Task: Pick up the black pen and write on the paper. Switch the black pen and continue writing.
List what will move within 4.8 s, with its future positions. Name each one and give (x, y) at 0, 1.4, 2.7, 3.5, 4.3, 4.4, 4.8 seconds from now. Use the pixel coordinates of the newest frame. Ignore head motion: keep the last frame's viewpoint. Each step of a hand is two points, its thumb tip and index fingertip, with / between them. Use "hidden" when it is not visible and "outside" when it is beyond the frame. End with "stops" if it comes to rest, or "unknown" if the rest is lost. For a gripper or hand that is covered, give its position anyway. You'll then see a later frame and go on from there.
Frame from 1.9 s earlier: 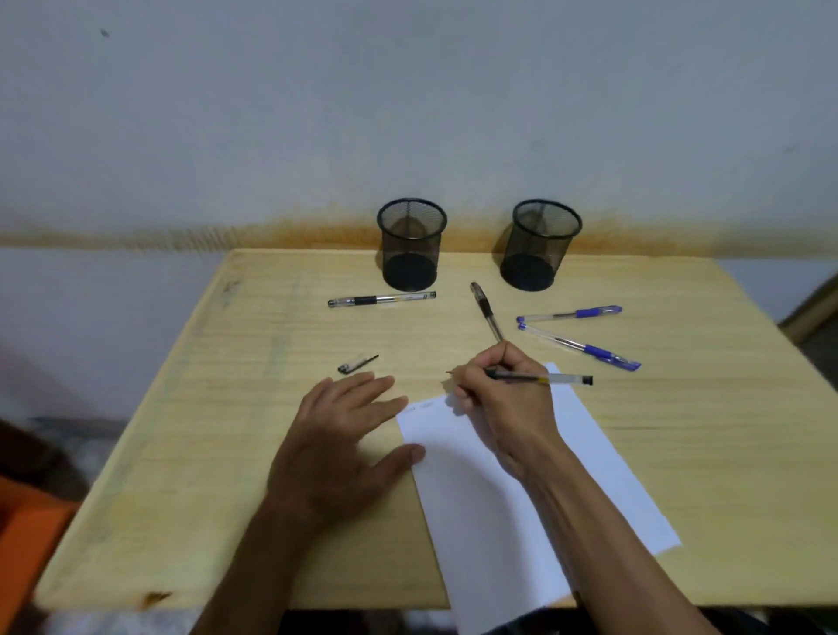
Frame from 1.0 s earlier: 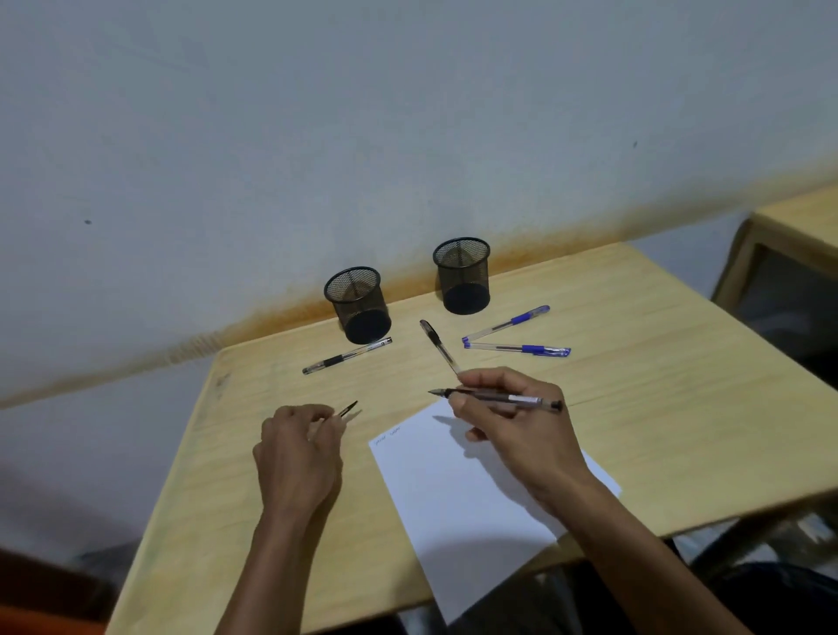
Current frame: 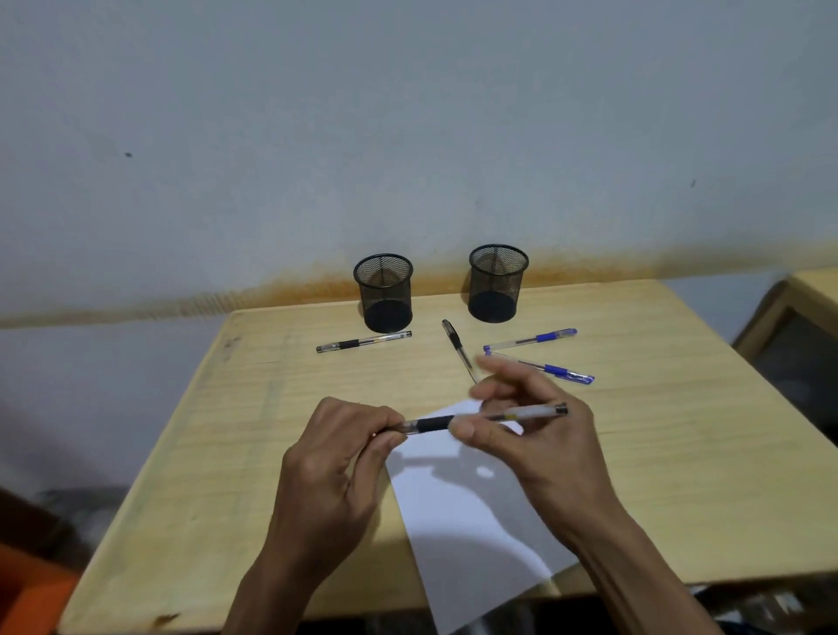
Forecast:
black gel pen: (482, 418) hidden (449, 359) stops
black gel pen: (365, 342) (365, 342) (483, 415) (573, 303) (513, 386) (506, 390) (504, 424)
clear pen cap with black clip: (399, 428) hidden (434, 334) stops
clear pen cap with black clip: (329, 347) (329, 347) (415, 425) (278, 403) (353, 380) stops
left hand: (385, 429)/(396, 422) (401, 458)/(373, 421) (408, 434)/(409, 411) (286, 417)/(291, 409) (356, 382)/(348, 379) (364, 386)/(351, 369) (401, 467)/(394, 437)
right hand: (457, 431)/(477, 367) (417, 335)/(428, 332) (470, 413)/(481, 396) (551, 303)/(546, 309) (488, 378)/(482, 390) (471, 393)/(476, 394) (442, 433)/(451, 432)

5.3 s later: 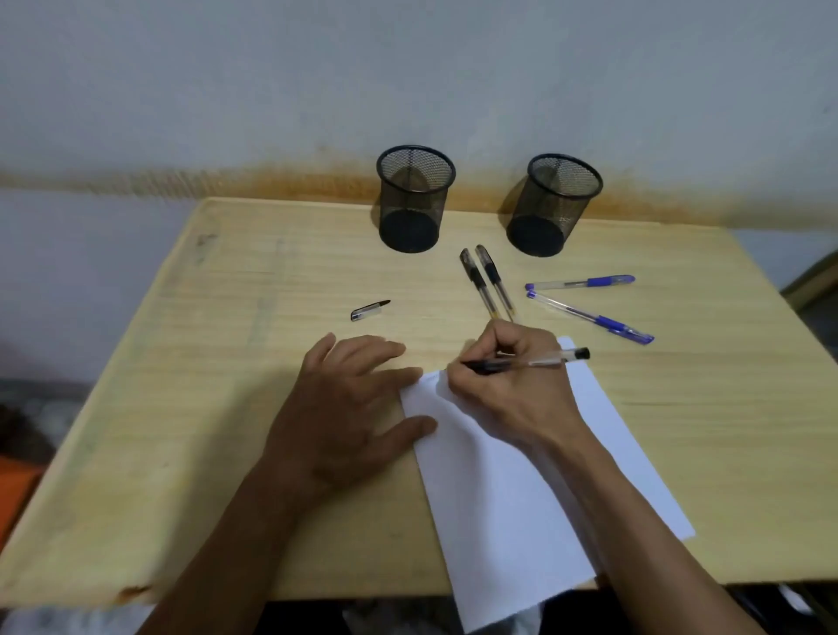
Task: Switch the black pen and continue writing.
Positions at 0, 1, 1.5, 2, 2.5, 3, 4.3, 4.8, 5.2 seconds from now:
black gel pen: (524, 361) (518, 370) (520, 369) (523, 371) (537, 358) (617, 360) (735, 410) (675, 382) (588, 375)
clear pen cap with black clip: (369, 310) (369, 310) (369, 310) (369, 310) (369, 310) (369, 310) (486, 383) (501, 395) (466, 371)
left hand: (429, 422)/(413, 378) (428, 419)/(415, 373) (428, 418)/(416, 371) (428, 418)/(417, 370) (427, 420)/(416, 371) (434, 416)/(413, 368) (461, 389)/(486, 376) (486, 395)/(508, 380) (456, 369)/(468, 364)
right hand: (455, 371)/(466, 371) (455, 373)/(479, 380) (455, 374)/(479, 379) (460, 372)/(483, 378) (471, 367)/(490, 371) (515, 343)/(534, 341) (631, 380)/(603, 390) (610, 394)/(591, 343) (544, 364)/(547, 346)

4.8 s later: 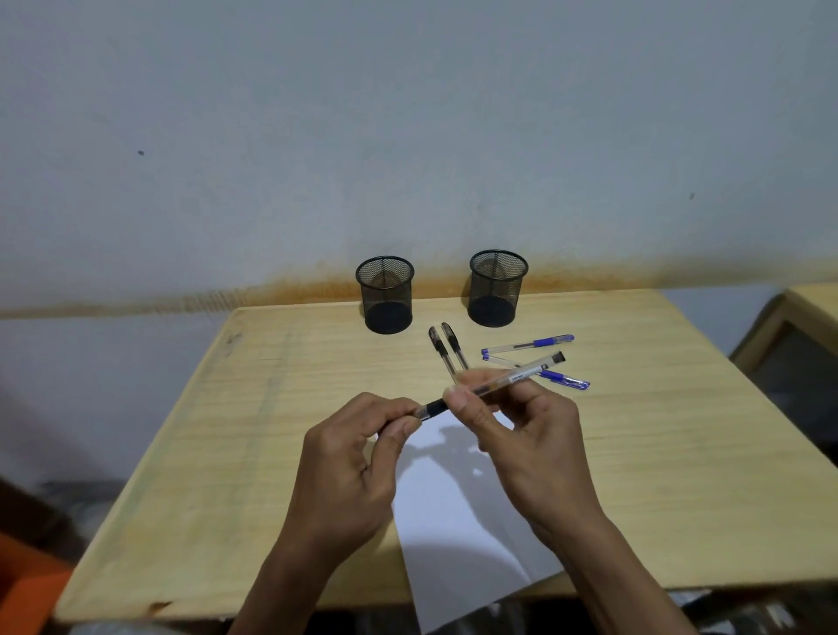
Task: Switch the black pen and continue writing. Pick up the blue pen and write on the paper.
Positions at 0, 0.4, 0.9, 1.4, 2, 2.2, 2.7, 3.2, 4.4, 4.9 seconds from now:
black gel pen: (488, 386) (468, 396) (477, 345) (467, 358) stops
blue gel pen: (540, 372) (540, 372) (540, 372) (540, 372) (537, 376) (540, 352) (461, 409) (527, 348) (527, 397) (480, 401)
clear pen cap with black clip: (412, 416) (396, 405) (463, 321) (456, 334) stops
clear pen cap with blue clip: (576, 384) (576, 384) (576, 384) (576, 384) (562, 398) (556, 404) (402, 428) (321, 406) hidden (346, 386)
left hand: (402, 417)/(418, 407) (386, 403)/(401, 403) (401, 454)/(396, 417) (398, 458)/(393, 427) (391, 448)/(393, 416) (395, 450)/(395, 417) (410, 436)/(401, 410) (320, 413)/(325, 405) (374, 405)/(366, 383) (413, 459)/(399, 430)
right hand: (454, 398)/(461, 374) (454, 398)/(458, 386) (485, 343)/(482, 359) (475, 342)/(479, 362) (548, 369)/(548, 376) (543, 357)/(540, 359) (434, 399)/(434, 407) (490, 344)/(487, 354) (480, 396)/(491, 398) (435, 422)/(440, 416)

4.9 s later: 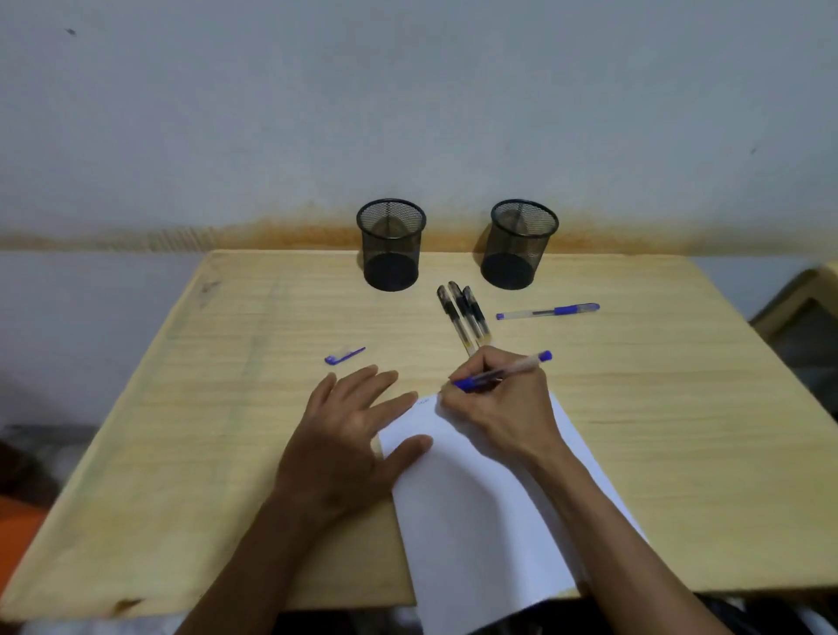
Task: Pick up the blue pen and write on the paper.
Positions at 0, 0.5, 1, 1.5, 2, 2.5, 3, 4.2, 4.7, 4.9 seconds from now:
blue gel pen: (498, 373) (503, 392) (500, 389) (500, 391) (503, 389) (515, 382) (554, 365) (623, 465) (622, 455) (584, 441)
clear pen cap with blue clip: (344, 356) (344, 356) (344, 356) (344, 356) (344, 356) (344, 356) (344, 356) (471, 442) (476, 438) (453, 426)
left hand: (423, 439)/(405, 402) (422, 435)/(410, 397) (421, 434)/(409, 395) (421, 434)/(409, 396) (421, 433)/(409, 394) (423, 432)/(411, 394) (376, 381)/(368, 360) (474, 446)/(480, 416) (483, 443)/(485, 421) (465, 433)/(468, 407)
right hand: (449, 397)/(457, 392) (447, 399)/(464, 404) (445, 399)/(469, 405) (446, 400)/(468, 404) (450, 397)/(471, 404) (458, 392)/(474, 397) (476, 364)/(501, 362) (516, 444)/(526, 439) (525, 462)/(537, 390) (564, 424)/(593, 361)

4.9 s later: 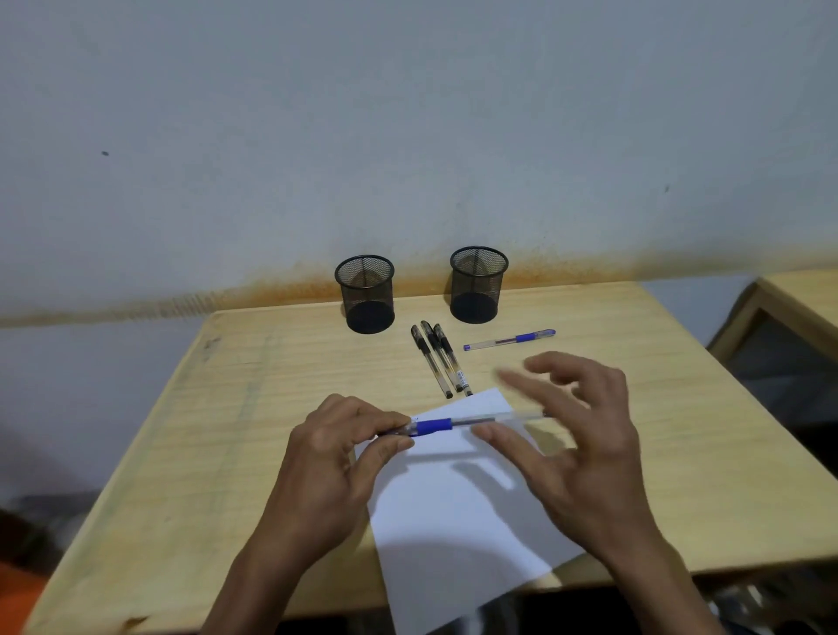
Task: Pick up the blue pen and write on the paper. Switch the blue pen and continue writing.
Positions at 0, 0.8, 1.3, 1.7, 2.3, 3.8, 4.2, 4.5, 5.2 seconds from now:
blue gel pen: (477, 420) (516, 383) stops
blue gel pen: (511, 340) (511, 340) (504, 339) (510, 317) (470, 401) (500, 385) (509, 389) (500, 411) (487, 410)
clear pen cap with blue clip: (398, 429) (498, 356) (501, 349) stops
clear pen cap with blue clip: (546, 334) (546, 334) (509, 364) (474, 392) (412, 442) (347, 380) (343, 393) stops
left hand: (407, 434)/(413, 415) (393, 453)/(393, 426) (385, 447)/(390, 424) (385, 445)/(390, 421) (415, 440)/(404, 426) (342, 378)/(339, 384) (357, 404)/(347, 380) (389, 464)/(379, 429) (386, 469)/(380, 433)
right hand: (483, 418)/(501, 366) (526, 377)/(522, 393) (525, 330)/(522, 317) (525, 320)/(523, 321) (437, 411)/(438, 417) (488, 382)/(478, 403) (478, 389)/(482, 389) (445, 430)/(450, 424) (429, 419)/(443, 416)

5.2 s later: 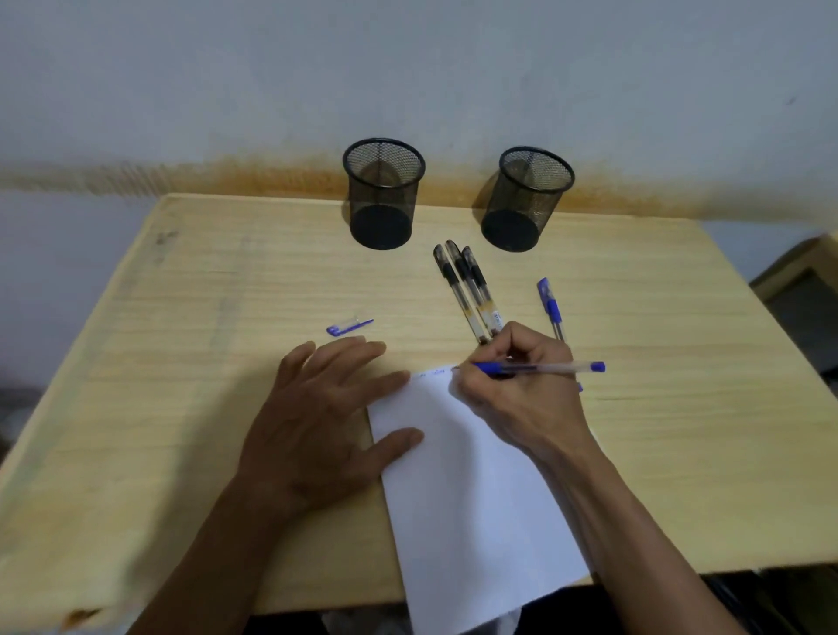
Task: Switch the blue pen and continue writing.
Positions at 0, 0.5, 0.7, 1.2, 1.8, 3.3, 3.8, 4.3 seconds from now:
blue gel pen: (536, 368) (521, 372) (523, 372) (530, 368) (530, 370) (625, 393) (599, 399) (579, 405)
clear pen cap with blue clip: (350, 326) (350, 326) (350, 326) (350, 326) (350, 326) (350, 326) (384, 333) (452, 391)
left hand: (412, 434)/(400, 383) (415, 435)/(401, 380) (413, 433)/(399, 378) (415, 433)/(401, 378) (415, 431)/(401, 377) (370, 355)/(362, 319) (377, 340)/(381, 342) (453, 400)/(461, 389)
right hand: (464, 373)/(484, 372) (464, 377)/(489, 380) (466, 375)/(487, 382) (467, 373)/(485, 376) (470, 375)/(490, 377) (541, 383)/(553, 375) (538, 393)/(553, 388) (513, 399)/(532, 407)

